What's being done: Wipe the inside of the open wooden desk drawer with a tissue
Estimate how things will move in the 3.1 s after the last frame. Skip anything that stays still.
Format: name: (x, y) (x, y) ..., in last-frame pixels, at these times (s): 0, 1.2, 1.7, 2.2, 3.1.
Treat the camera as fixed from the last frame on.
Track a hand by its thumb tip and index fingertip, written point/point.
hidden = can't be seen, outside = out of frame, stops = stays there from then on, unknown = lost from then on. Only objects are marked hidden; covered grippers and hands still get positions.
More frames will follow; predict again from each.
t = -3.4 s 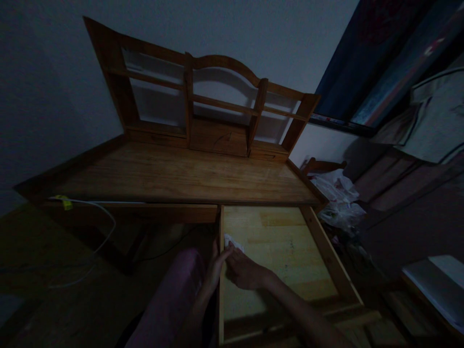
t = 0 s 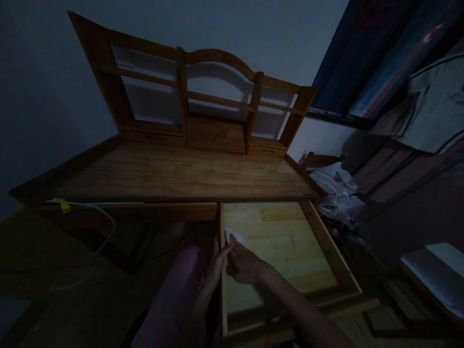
white tissue: (233, 236) (271, 223) (249, 238) (273, 229) (243, 239)
right hand: (233, 274)/(224, 241) (271, 241)/(268, 225) (254, 259)/(249, 240) (270, 247)/(271, 229) (245, 261)/(240, 240)

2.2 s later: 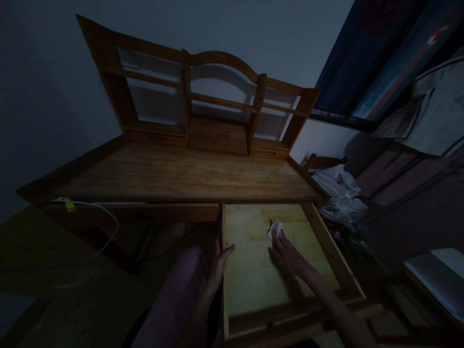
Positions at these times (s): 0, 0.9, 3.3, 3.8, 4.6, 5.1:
white tissue: (276, 231) (245, 241) (313, 230) (331, 259) (261, 252) (261, 246)
right hand: (272, 249)/(273, 231) (247, 264)/(242, 242) (318, 247)/(310, 234) (321, 270)/(317, 274) (260, 247)/(260, 243) (266, 247)/(265, 236)

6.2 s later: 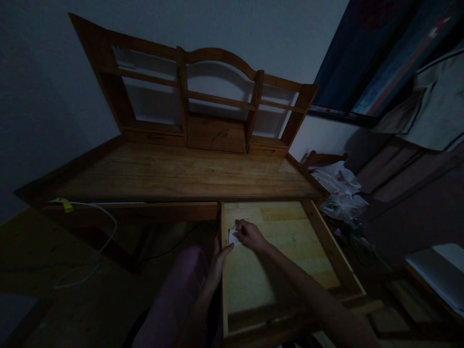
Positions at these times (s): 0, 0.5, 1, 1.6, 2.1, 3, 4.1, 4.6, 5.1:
white tissue: (234, 236) (281, 230) (287, 242) (266, 253) (255, 257) (233, 266) (278, 274) (300, 266) (264, 247)
right hand: (237, 235)/(240, 233) (286, 230)/(288, 230) (291, 239)/(292, 239) (269, 252)/(267, 247) unknown

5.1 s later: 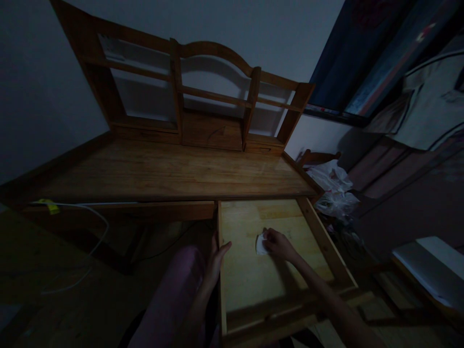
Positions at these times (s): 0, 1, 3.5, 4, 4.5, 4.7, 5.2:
white tissue: (261, 245) (230, 269) (301, 283) (271, 293) (245, 301) (235, 303) (229, 309)
right hand: (266, 242)/(266, 239) (230, 272)/(226, 267) (309, 282)/(304, 284) (281, 292)/(272, 298) (254, 302)/(246, 307) (243, 307)/(236, 311) (231, 314)/(226, 313)

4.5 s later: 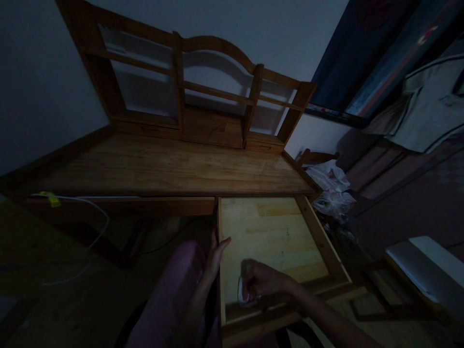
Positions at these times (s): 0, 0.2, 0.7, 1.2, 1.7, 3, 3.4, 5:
white tissue: (244, 294) (234, 296) (229, 301) (230, 281) (233, 270) (270, 253) (269, 255) hidden
right hand: (253, 296)/(245, 299) (243, 299)/(235, 303) (231, 306)/(226, 306) (228, 283)/(228, 278) (238, 273)/(234, 262) (273, 256)/(268, 250) (273, 255)/(268, 249) unknown

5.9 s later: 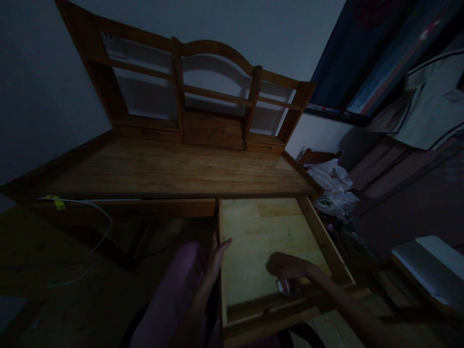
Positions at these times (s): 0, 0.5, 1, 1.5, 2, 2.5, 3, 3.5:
white tissue: (284, 286) (265, 261) (270, 246) (276, 216) (225, 221) (233, 229) (289, 213) (284, 219)
right hand: (278, 276)/(280, 278) (261, 259)/(271, 259) (271, 244)/(272, 235) (279, 219)/(277, 210) (228, 231)/(222, 214) (245, 240)/(232, 230) (293, 223)/(287, 218) (288, 226)/(284, 219)

